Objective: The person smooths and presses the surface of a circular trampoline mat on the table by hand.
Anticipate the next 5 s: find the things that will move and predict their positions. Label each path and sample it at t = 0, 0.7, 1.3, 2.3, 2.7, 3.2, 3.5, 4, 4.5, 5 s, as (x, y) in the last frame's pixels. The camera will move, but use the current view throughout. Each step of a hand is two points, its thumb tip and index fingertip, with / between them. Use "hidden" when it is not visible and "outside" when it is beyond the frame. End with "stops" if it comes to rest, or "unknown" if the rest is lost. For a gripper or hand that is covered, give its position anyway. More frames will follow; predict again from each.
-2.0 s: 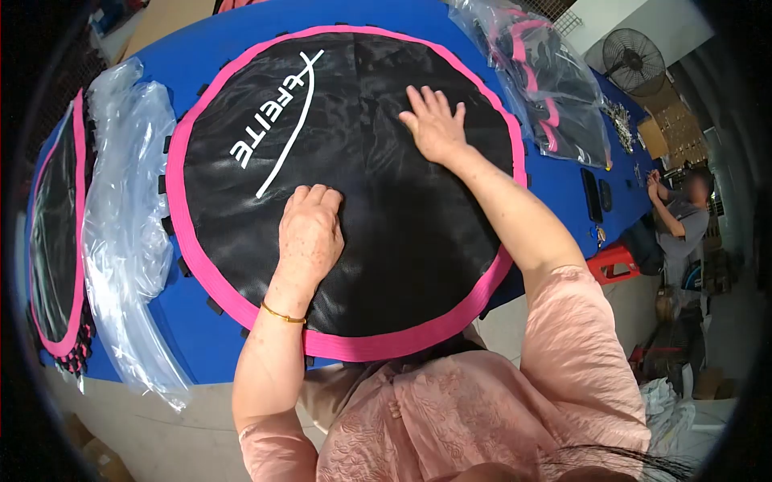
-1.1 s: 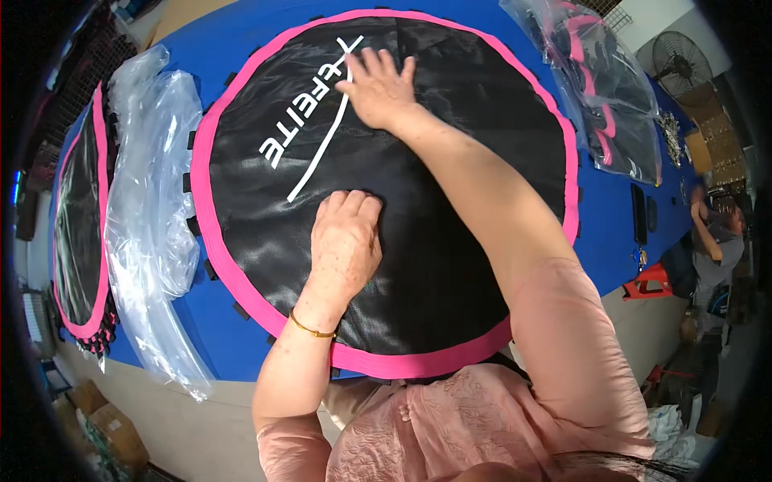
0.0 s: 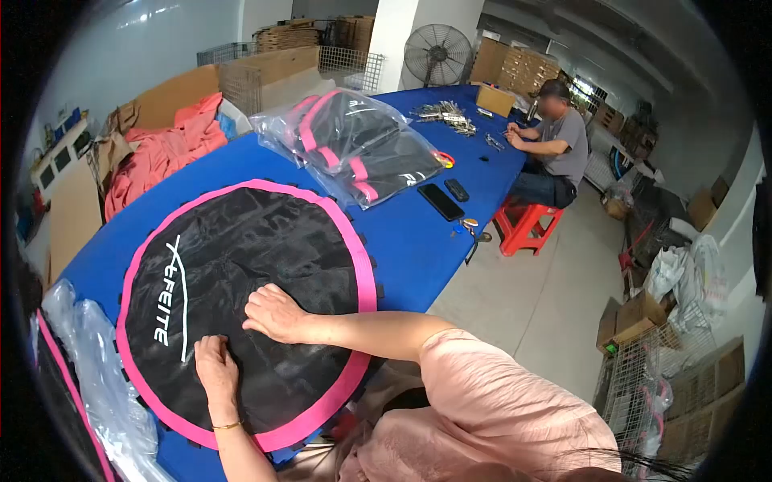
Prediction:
left hand: (221, 349)/(223, 344) (220, 350)/(222, 342) (219, 351)/(221, 343) (257, 348)/(242, 329) (277, 339)/(255, 320) (218, 350)/(197, 335) (218, 358)/(190, 343) (323, 331)/(296, 306) stops
right hand: (246, 330)/(247, 315) (404, 181)/(423, 156) (408, 200)/(416, 178) (335, 249)/(333, 236) (337, 250)/(334, 241) (337, 251)/(335, 243) (335, 250)/(334, 242) (336, 251)/(335, 245) (377, 218)/(393, 193) (458, 176)/(474, 168)

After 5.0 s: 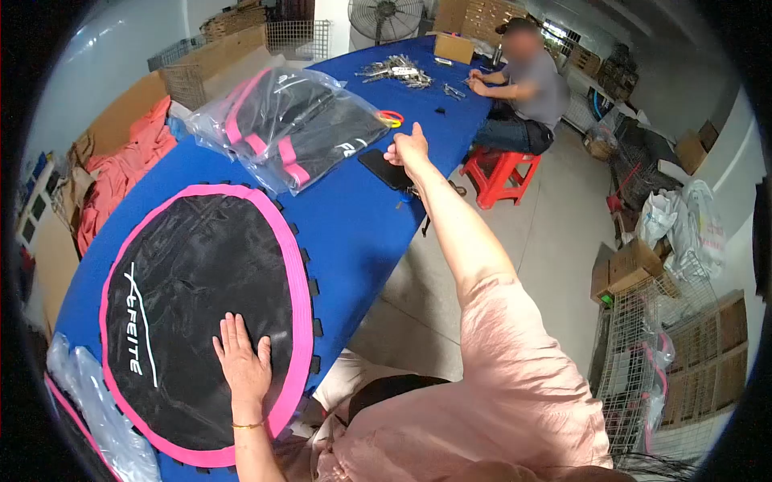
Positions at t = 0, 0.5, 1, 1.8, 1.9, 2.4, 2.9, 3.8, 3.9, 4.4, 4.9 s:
left hand: (265, 341)/(237, 317) (267, 339)/(238, 316) (250, 337)/(231, 323) (246, 337)/(231, 322) (246, 337)/(231, 321) (196, 347)/(180, 335) (254, 296)/(242, 278) (193, 302)/(181, 292) (221, 294)/(211, 279) (174, 336)/(161, 326) (188, 321)/(173, 309)
right hand: (397, 138)/(418, 125) (278, 269)/(269, 248) (279, 280)/(273, 263) (422, 29)/(426, 7) (358, 75)/(349, 69) (265, 276)/(261, 259) (263, 275)/(262, 261) (263, 276)/(262, 265) (264, 276)/(262, 265) stops

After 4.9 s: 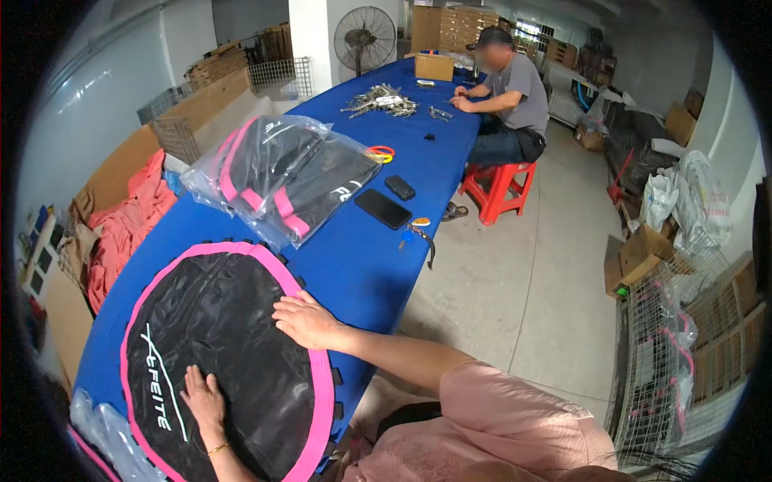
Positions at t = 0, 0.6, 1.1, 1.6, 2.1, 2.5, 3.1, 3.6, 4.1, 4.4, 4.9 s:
left hand: (209, 377)/(193, 367) (252, 356)/(236, 341) (189, 401)/(173, 394) (241, 363)/(221, 351) (198, 400)/(181, 391) (202, 382)/(186, 373) (208, 398)/(191, 387) (203, 387)/(186, 378) (253, 395)/(233, 376) (281, 399)/(261, 379) (194, 394)/(180, 386)

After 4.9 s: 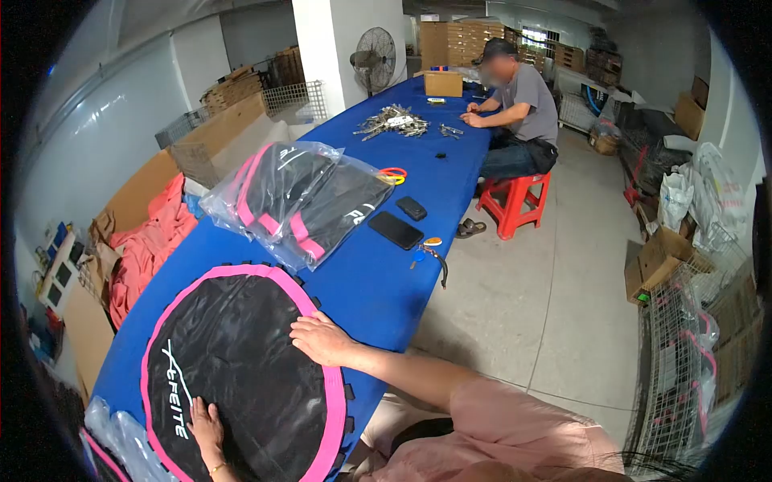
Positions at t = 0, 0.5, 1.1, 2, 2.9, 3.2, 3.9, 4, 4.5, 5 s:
left hand: (212, 406)/(199, 398) (278, 364)/(265, 350) (200, 421)/(188, 414) (287, 387)/(272, 371) (229, 400)/(211, 390) (272, 383)/(254, 370) (213, 399)/(200, 391) (223, 392)/(209, 383) (297, 423)/(279, 405) (253, 435)/(233, 420)

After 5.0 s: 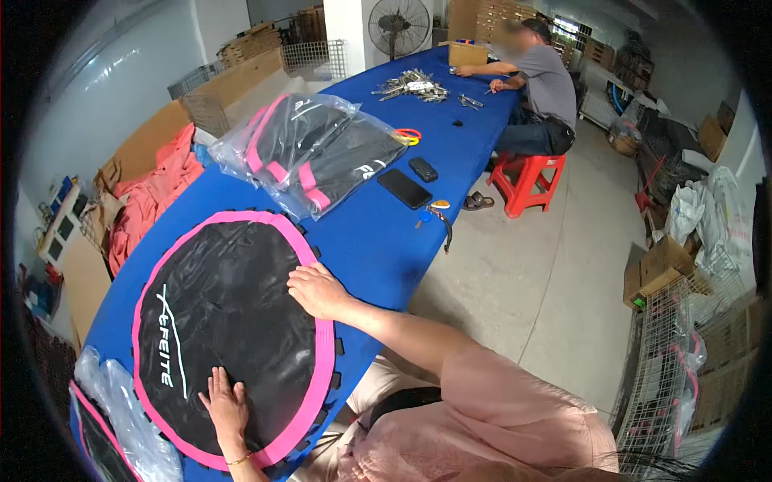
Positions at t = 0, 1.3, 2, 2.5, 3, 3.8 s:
left hand: (238, 386)/(219, 369) (231, 387)/(208, 359) (213, 452)/(191, 449) (211, 453)/(196, 457) (213, 456)/(201, 455) (185, 443)/(182, 441)
right hand: (292, 294)/(293, 286) (301, 312)/(301, 293) (300, 313)/(299, 293) (350, 227)/(366, 189) (343, 264)/(341, 242) (342, 288)/(328, 269)

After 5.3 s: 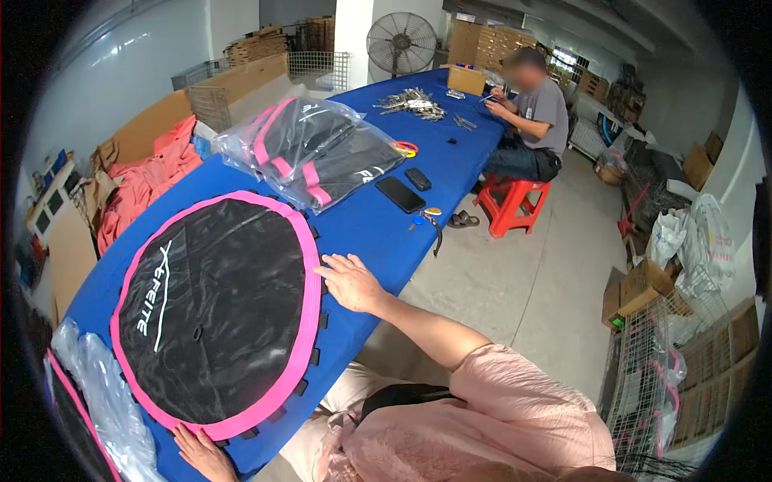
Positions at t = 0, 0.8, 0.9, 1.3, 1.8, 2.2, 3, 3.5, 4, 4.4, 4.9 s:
left hand: (201, 429)/(179, 424) (200, 429)/(179, 424) (200, 429)/(179, 425) (200, 430)/(179, 424) (200, 436)/(180, 427) (198, 433)/(179, 426) (211, 342)/(196, 330) unknown
right hand: (330, 283)/(319, 267) (329, 283)/(319, 266) (329, 282)/(319, 267) (329, 282)/(318, 266) (331, 281)/(320, 270) (330, 279)/(319, 266) (330, 285)/(321, 266) (380, 171)/(397, 160) (315, 283)/(310, 258) (309, 318)/(296, 304) (350, 224)/(348, 223)

